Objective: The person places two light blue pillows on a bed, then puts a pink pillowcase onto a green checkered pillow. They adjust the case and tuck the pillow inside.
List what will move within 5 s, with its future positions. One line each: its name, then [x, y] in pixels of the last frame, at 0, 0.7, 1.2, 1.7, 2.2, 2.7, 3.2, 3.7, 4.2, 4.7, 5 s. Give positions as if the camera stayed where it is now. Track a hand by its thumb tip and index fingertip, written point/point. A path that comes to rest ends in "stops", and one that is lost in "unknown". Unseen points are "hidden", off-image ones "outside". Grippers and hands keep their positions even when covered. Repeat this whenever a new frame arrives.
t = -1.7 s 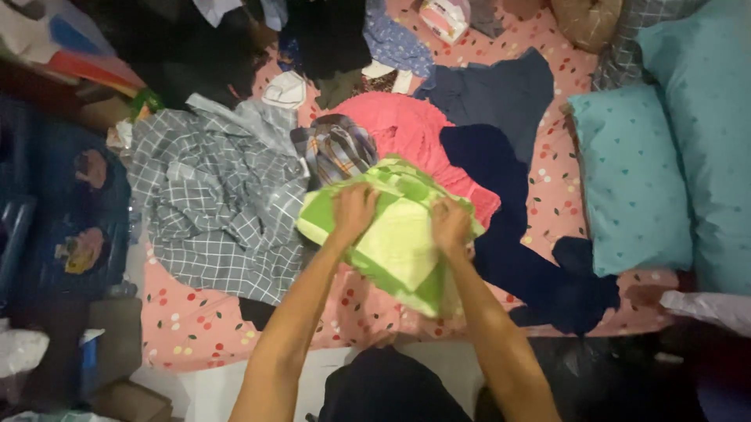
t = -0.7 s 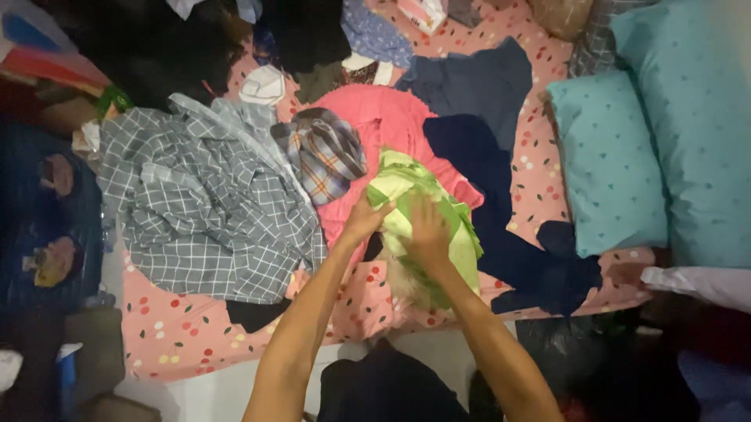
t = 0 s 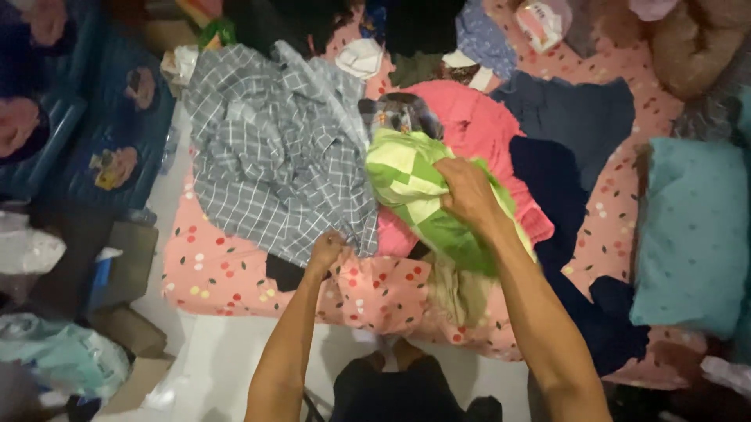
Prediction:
green checkered pillow: [441, 202] [374, 197] [365, 218] [381, 227] [439, 224] [469, 208] [449, 219] [444, 231] [442, 264] stops
pink cherry-print pillowcase: [378, 291] [372, 276] [369, 279] [370, 288] [349, 226] [364, 214] [356, 201] [382, 175] [397, 182] [421, 152] [424, 154]
left hand: [343, 245]/[341, 235] [334, 246]/[327, 235] [344, 262]/[330, 266] [340, 264]/[340, 267] [345, 228]/[347, 231] [365, 168]/[362, 176] [383, 156]/[380, 162] [398, 153]/[399, 155] [405, 153]/[407, 156] [402, 127]/[403, 134] [398, 125]/[399, 133]
right hand: [447, 194]/[434, 173] [373, 211]/[352, 196] [363, 230]/[343, 221] [379, 239]/[357, 229] [442, 207]/[425, 198] [451, 192]/[445, 179] [435, 189]/[433, 178] [426, 194]/[422, 180] [427, 185]/[427, 185] [460, 121]/[451, 113] [450, 129]/[450, 118]

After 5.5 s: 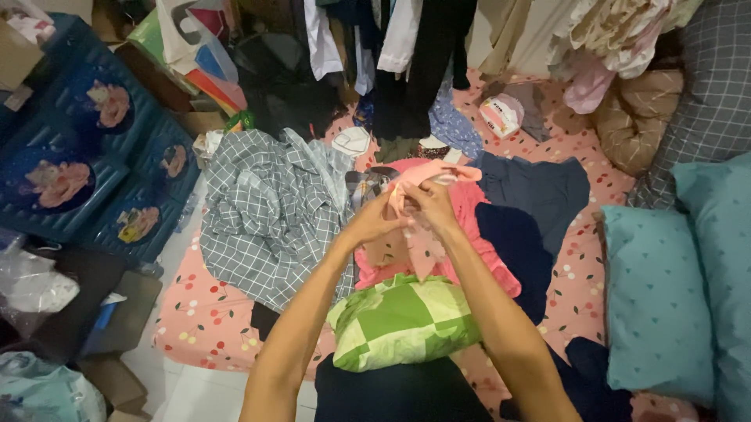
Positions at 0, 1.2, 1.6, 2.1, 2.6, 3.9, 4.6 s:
pink cherry-print pillowcase: [411, 217] [397, 193] [360, 196] [343, 193] [350, 184] [375, 234] [367, 209]
left hand: [411, 227]/[397, 190] [348, 144]/[356, 142] [361, 116]/[375, 111] [340, 99]/[354, 94] [311, 96]/[323, 88] [374, 193]/[377, 194] [362, 162]/[366, 161]
right hand: [398, 183]/[406, 196] [459, 167]/[458, 182] [422, 209]/[432, 190] [367, 263]/[369, 228] [378, 250]/[379, 252] [380, 234]/[372, 212] [385, 205]/[387, 201]

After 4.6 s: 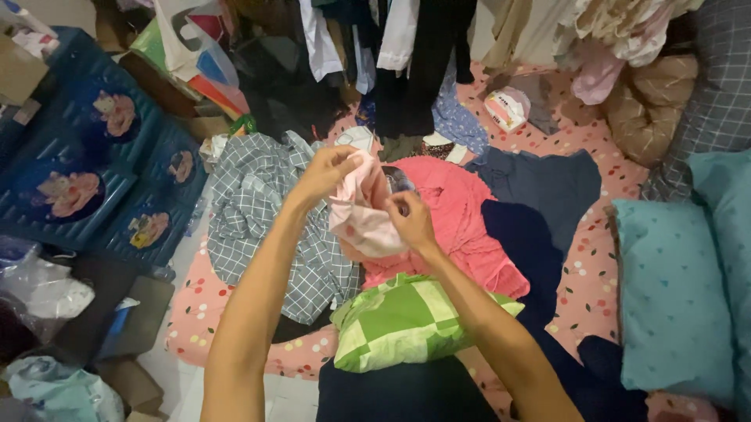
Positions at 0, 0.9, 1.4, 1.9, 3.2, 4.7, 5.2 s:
pink cherry-print pillowcase: [366, 209] [368, 223] [388, 229] [382, 226] [368, 215] [377, 246] [361, 246]
left hand: [358, 163]/[362, 161] [322, 179]/[326, 171] [389, 211]/[375, 183] [363, 196]/[357, 191] [283, 173]/[289, 172] [320, 239]/[322, 248] [325, 246]/[322, 257]
right hand: [384, 204]/[387, 201] [411, 181]/[409, 182] [390, 181]/[382, 182] [389, 183]/[391, 178] [454, 188]/[451, 190] [440, 253]/[449, 243] [418, 292]/[443, 298]

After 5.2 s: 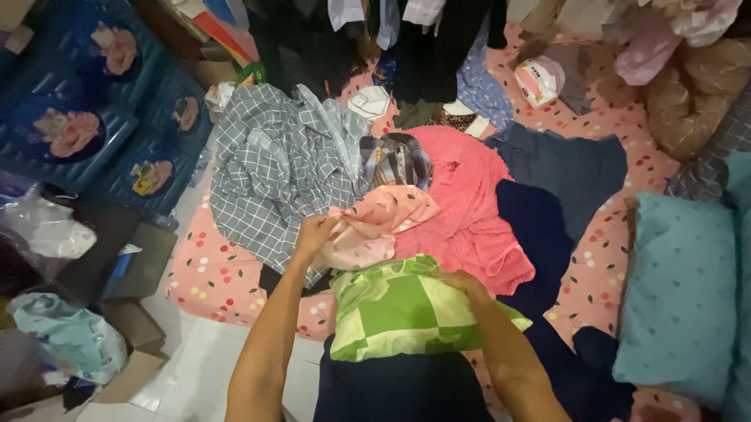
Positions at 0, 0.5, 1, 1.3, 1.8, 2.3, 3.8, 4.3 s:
green checkered pillow: [411, 311] [412, 313] [464, 230] [503, 230] [491, 254] [488, 264] [440, 230] [492, 244]
pink cherry-print pillowcase: [373, 223] [372, 222] [350, 186] [342, 183] [321, 187] [344, 207] hidden [343, 142]
left hand: [335, 219]/[331, 231] [333, 213]/[334, 224] [317, 170]/[325, 175] [309, 131]/[316, 139] [369, 143]/[366, 147] [393, 153]/[390, 162] [423, 168]/[417, 157] [305, 116]/[307, 112]
right hand: [426, 272]/[449, 279] [444, 259]/[448, 253] [482, 219]/[483, 216] [526, 210]/[530, 207] [542, 228]/[545, 232] [547, 242]/[549, 242] [436, 212]/[449, 188] [499, 214]/[507, 196]

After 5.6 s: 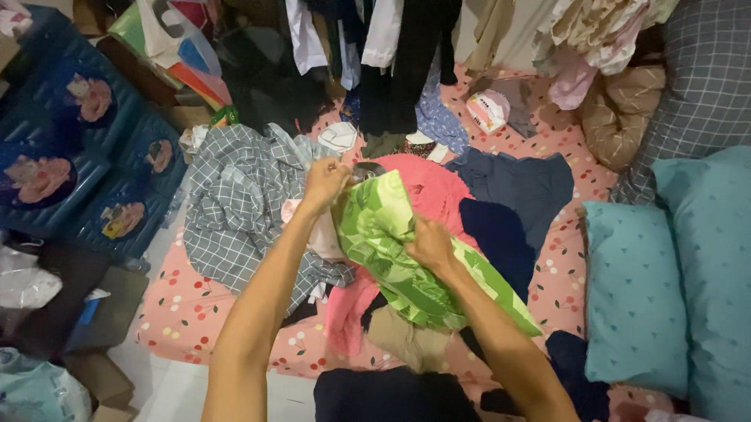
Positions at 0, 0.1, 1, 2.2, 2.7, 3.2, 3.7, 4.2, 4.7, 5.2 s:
green checkered pillow: [411, 258] [411, 259] [409, 306] [404, 274] [397, 287] [401, 282] [391, 233] [391, 243] [383, 246] [384, 239]
pink cherry-print pillowcase: [317, 229] [320, 228] [361, 198] [358, 163] [371, 179] [376, 174] [407, 142] [421, 156] [415, 161] [413, 153]
left hand: [353, 170]/[349, 176] [361, 168]/[356, 174] [409, 212]/[410, 216] [410, 183]/[418, 181] [404, 192]/[405, 188] [390, 181]/[374, 187] [379, 175]/[380, 165] [379, 180]/[384, 181] [373, 177]/[375, 181] [364, 170]/[363, 177]
right hand: [408, 244]/[411, 232] [405, 250]/[409, 236] [394, 244]/[399, 235] [383, 219]/[390, 219] [398, 218]/[397, 221] [386, 220]/[390, 218] [416, 185]/[414, 188] [459, 172]/[466, 162] [427, 178]/[440, 159] [462, 171]/[447, 160]

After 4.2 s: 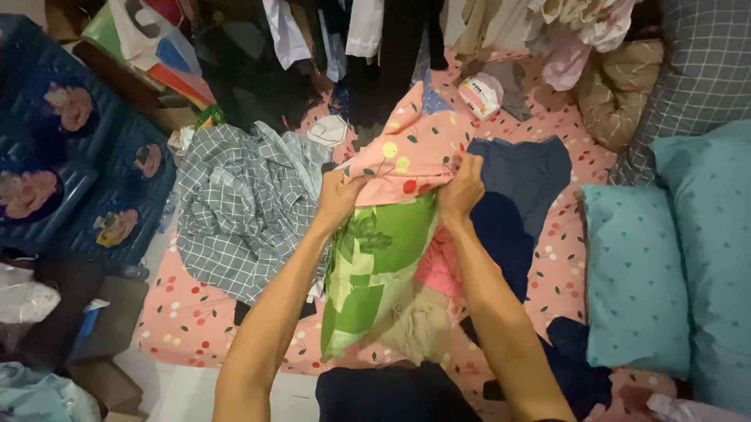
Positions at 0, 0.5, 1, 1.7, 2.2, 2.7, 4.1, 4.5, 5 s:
green checkered pillow: [381, 244] [373, 249] [373, 242] [378, 242] [376, 264] [365, 305] [369, 310] [360, 316] [359, 320]
pink cherry-print pillowcase: [408, 152] [401, 158] [398, 151] [415, 172] [386, 167] [356, 209] [356, 228] [327, 232] [310, 248]
left hand: [365, 180]/[370, 181] [359, 177]/[361, 182] [348, 172]/[347, 178] [352, 180]/[351, 184] [319, 174]/[320, 184] [295, 228]/[297, 237] [295, 271]/[302, 267] [312, 272]/[315, 274] [336, 276]/[336, 279]
right hand: [448, 165]/[455, 155] [415, 175]/[427, 156] [451, 167]/[434, 156] [477, 198]/[477, 200] [459, 183]/[447, 183] [424, 230]/[420, 228] [423, 259]/[426, 265] [338, 288]/[337, 275] [337, 300]/[330, 286]

